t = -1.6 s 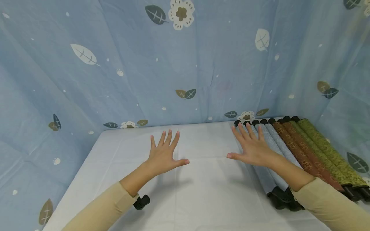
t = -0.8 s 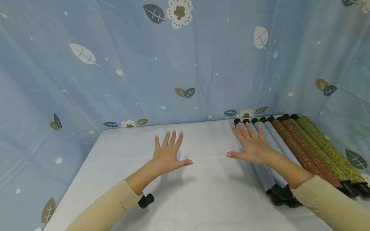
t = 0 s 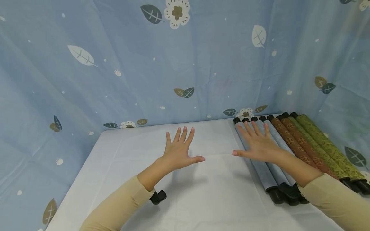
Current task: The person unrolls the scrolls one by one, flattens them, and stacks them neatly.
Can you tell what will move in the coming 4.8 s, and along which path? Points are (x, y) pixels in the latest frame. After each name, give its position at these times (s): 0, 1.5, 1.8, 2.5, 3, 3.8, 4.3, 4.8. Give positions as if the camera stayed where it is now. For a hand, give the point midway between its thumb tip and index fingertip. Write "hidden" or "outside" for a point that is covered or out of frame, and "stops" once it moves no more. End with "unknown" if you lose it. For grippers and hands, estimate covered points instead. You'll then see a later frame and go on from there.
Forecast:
left hand: (197, 144) (220, 145) unknown
right hand: (236, 138) (255, 139) (258, 144) (262, 152) (265, 157) (268, 159) (265, 158) (262, 156)

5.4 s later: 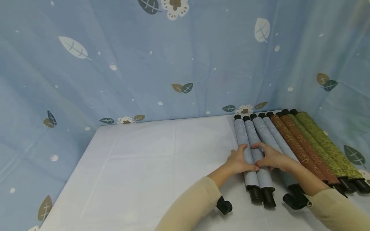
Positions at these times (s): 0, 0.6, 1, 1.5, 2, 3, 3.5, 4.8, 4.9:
light blue scroll with black rollers: (250, 153) (247, 155) (243, 155) (238, 156) (230, 154) (211, 153) (204, 154) (187, 156) (185, 156)
left hand: (253, 157) (248, 158) (246, 159) (241, 160) (233, 158) (212, 157) (204, 158) (186, 161) unknown
right hand: (254, 158) (251, 158) (245, 158) (241, 159) (232, 157) (212, 156) (204, 157) (185, 159) (184, 159)

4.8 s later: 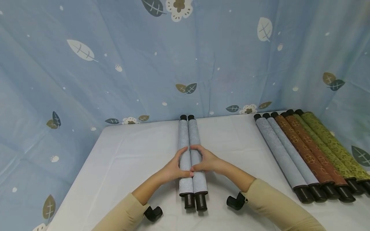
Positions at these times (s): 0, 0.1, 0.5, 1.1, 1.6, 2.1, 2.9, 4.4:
light blue scroll with black rollers: (190, 156) (189, 156) (184, 157) (178, 155) (172, 154) (170, 154) (171, 155) (171, 156)
right hand: (189, 158) (188, 159) (183, 160) (177, 159) (170, 157) (168, 157) (169, 158) (174, 156)

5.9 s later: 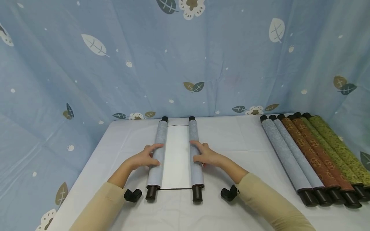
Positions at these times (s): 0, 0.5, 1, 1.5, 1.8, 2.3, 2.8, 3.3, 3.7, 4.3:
left hand: (160, 155) (161, 156) (158, 156) (152, 155) (150, 156) (153, 158) (151, 159) (145, 159) (142, 159) (143, 162)
right hand: (191, 152) (186, 154) (190, 154) (196, 153) (198, 152) (200, 152) (203, 154) (208, 152) stops

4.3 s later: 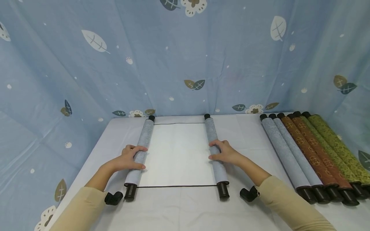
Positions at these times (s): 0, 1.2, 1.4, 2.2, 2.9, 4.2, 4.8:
left hand: (144, 160) (137, 160) (137, 162) (132, 162) (124, 161) stops
right hand: (208, 151) (215, 152) (215, 153) (225, 149) (226, 153) (231, 151) (232, 152)

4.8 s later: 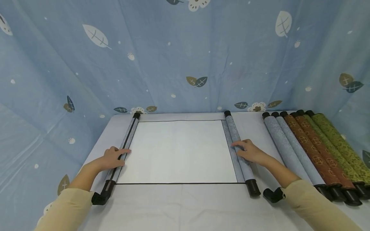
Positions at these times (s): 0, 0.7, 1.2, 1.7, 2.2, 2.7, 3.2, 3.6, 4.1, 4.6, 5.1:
left hand: (123, 158) (118, 157) (116, 156) (117, 156) (131, 155) (150, 152) (159, 150) (168, 152) (181, 149) (196, 146) (226, 148)
right hand: (234, 150) (235, 151) (235, 151) (234, 151) (239, 147) (242, 149) (249, 145) (261, 141) (283, 138) (303, 136) (314, 137)

